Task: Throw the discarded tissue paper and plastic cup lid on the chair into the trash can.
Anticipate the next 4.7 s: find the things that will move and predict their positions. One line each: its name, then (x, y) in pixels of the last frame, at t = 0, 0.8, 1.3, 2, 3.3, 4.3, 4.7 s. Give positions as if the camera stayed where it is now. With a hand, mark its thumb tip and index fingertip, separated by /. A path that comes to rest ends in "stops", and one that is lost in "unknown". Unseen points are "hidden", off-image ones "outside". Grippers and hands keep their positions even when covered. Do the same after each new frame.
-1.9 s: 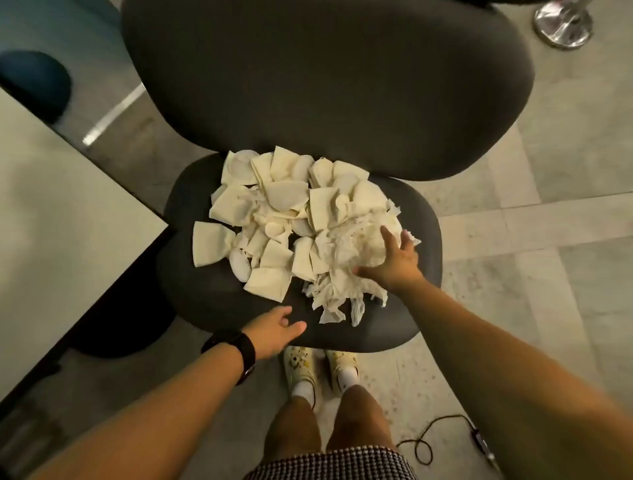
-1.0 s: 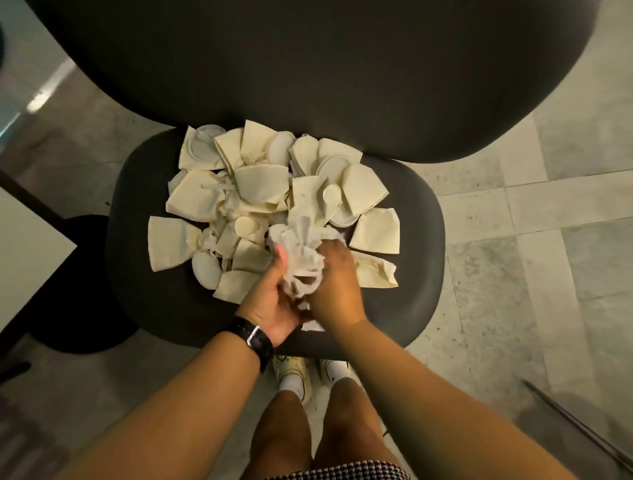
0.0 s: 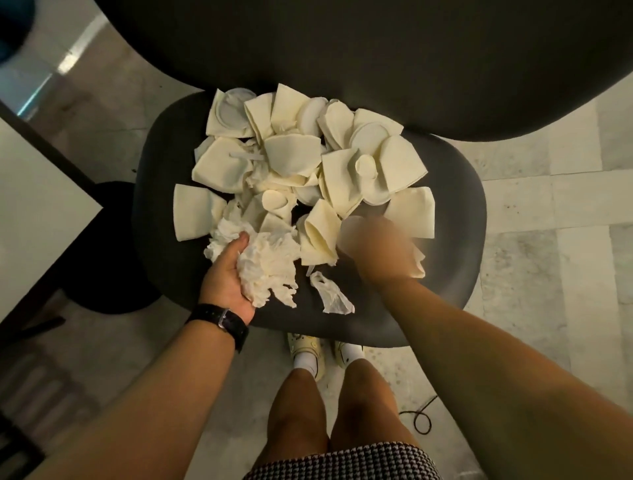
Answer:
crumpled white tissue wad: (261, 261) (266, 279) (256, 294) (47, 478) outside outside hidden
white plastic cup lid: (352, 236) (317, 308) (328, 292) outside hidden hidden hidden
small crumpled paper cup: (412, 260) (378, 279) (389, 265) stops
left hand: (252, 233)/(266, 230) (253, 253)/(265, 251) (239, 270)/(254, 265) outside/(25, 435) outside outside outside
right hand: (352, 245)/(359, 218) (324, 303)/(324, 290) (340, 282)/(338, 265) (81, 429)/(75, 429) outside outside outside

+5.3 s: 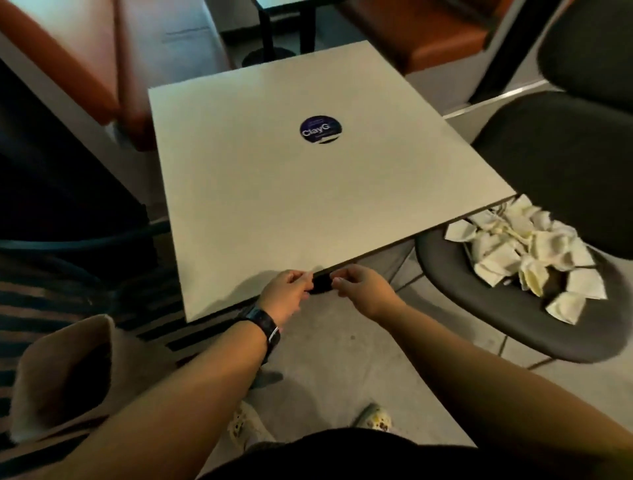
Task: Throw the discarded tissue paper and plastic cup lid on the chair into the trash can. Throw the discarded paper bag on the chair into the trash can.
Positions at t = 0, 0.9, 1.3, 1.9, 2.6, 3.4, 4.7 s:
crushed folded paper cup: (533, 274) (533, 274) (533, 274) (533, 274) (551, 269) (520, 214) (119, 386)
small crumpled paper cup: (566, 308) (566, 308) (566, 308) (569, 311) (564, 305) (541, 223) (175, 324)
left hand: (310, 272)/(314, 277) (504, 240)/(502, 246) (526, 242)/(520, 249) (550, 267)/(518, 264) (556, 268)/(540, 269) (529, 215)/(511, 218) (122, 394)/(118, 407)
right hand: (334, 277)/(331, 277) (554, 271)/(549, 271) (568, 278)/(562, 280) (589, 300)/(603, 310) (582, 295)/(584, 301) (564, 211)/(561, 217) (165, 319)/(173, 315)

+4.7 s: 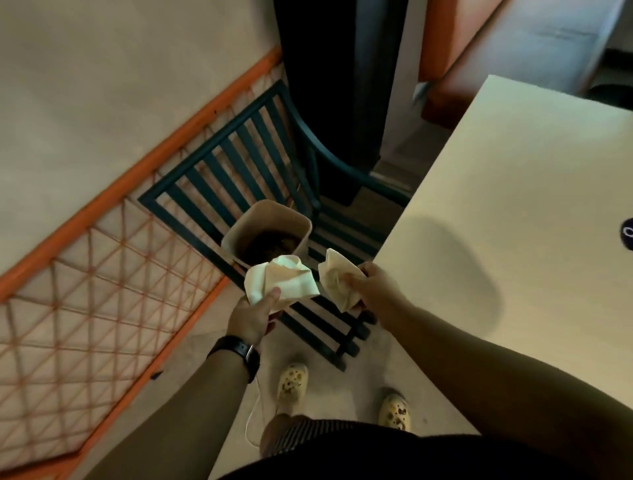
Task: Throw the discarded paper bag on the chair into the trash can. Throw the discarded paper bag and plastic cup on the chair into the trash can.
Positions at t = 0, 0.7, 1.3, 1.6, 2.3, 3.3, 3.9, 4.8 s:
crushed folded paper cup: (281, 281) (249, 236) hidden hidden hidden hidden hidden hidden
small crumpled paper cup: (340, 279) (265, 237) hidden hidden hidden hidden hidden hidden
left hand: (279, 289)/(268, 290) (234, 224)/(232, 230) (307, 234)/(311, 237) (398, 295)/(395, 301) outside outside outside outside
right hand: (341, 271)/(346, 272) (272, 231)/(289, 225) (315, 245)/(316, 245) (409, 308)/(405, 306) outside outside outside outside

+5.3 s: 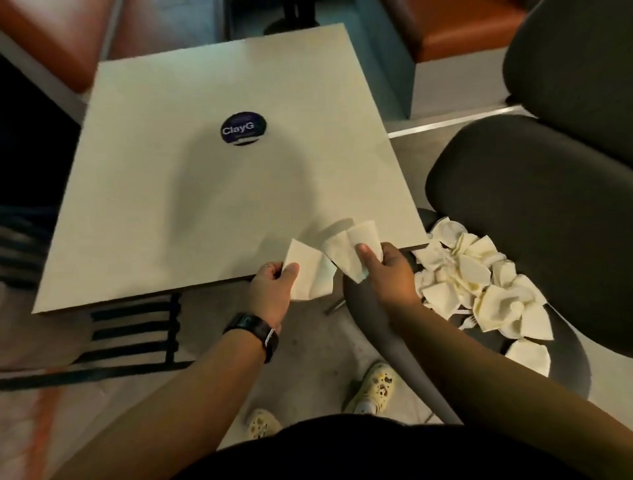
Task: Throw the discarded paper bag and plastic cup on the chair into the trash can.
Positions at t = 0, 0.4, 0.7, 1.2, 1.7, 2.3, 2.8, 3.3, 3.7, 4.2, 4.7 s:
flattened cream paper cup: (310, 271) (126, 314) (48, 339) outside outside hidden hidden hidden hidden hidden hidden
flattened cream paper cup: (353, 249) (168, 287) (89, 295) outside outside hidden hidden hidden hidden hidden hidden
left hand: (293, 263)/(292, 265) (96, 312)/(102, 314) (9, 342)/(20, 343) outside outside outside (70, 321)/(78, 325) (253, 343)/(261, 344) (326, 303)/(329, 308) (383, 324)/(376, 329) (418, 325)/(401, 325)
right hand: (362, 242)/(360, 251) (168, 281)/(182, 288) (82, 289)/(106, 285) outside outside outside (100, 326)/(106, 329) (311, 359)/(307, 363) (384, 340)/(381, 342) (437, 327)/(439, 329) (432, 303)/(448, 310)

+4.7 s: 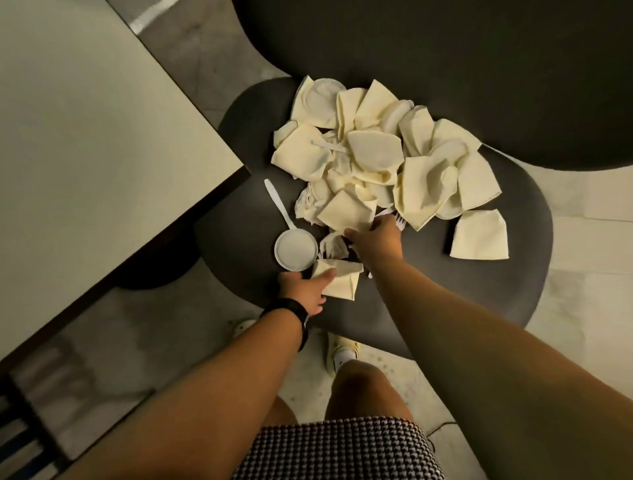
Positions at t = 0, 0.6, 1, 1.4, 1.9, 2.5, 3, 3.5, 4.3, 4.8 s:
creased cream paper cup: (338, 278) (322, 290) (178, 407) hidden hidden hidden hidden hidden hidden hidden
flattened paper cup with tissue scrap: (347, 211) (370, 209) (224, 195) outside outside outside outside outside hidden hidden
left hand: (336, 270)/(318, 274) (312, 289)/(298, 284) (193, 348)/(196, 327) outside outside outside outside outside outside outside
right hand: (343, 228)/(367, 224) (373, 231)/(381, 226) (240, 238)/(253, 211) outside outside outside outside outside outside outside

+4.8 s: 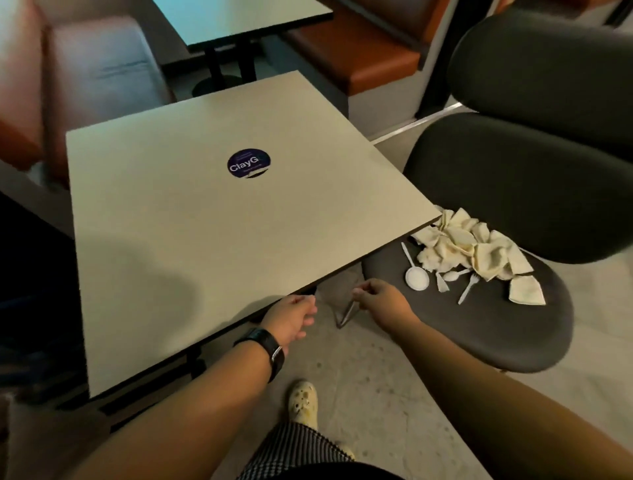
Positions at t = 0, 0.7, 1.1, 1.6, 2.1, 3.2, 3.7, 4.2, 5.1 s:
wide flattened paper cup: (461, 238) (461, 238) (461, 238) (463, 238) (457, 254) (480, 219) (441, 208) (247, 295) outside
folded paper with small plastic cup: (490, 260) (490, 260) (490, 260) (491, 260) (488, 273) (514, 253) (463, 248) (290, 301) (10, 416)
left hand: (313, 296)/(317, 301) (432, 261)/(432, 267) (475, 242)/(478, 246) (470, 233)/(451, 228) (465, 244)/(453, 237) (481, 205)/(477, 207) (447, 194)/(434, 200) (230, 297)/(236, 292) outside
right hand: (354, 289)/(353, 293) (466, 277)/(464, 280) (522, 259)/(520, 265) (499, 253)/(511, 267) (500, 261)/(504, 265) (533, 236)/(532, 243) (475, 226)/(476, 235) (296, 279)/(296, 279) outside/(6, 386)

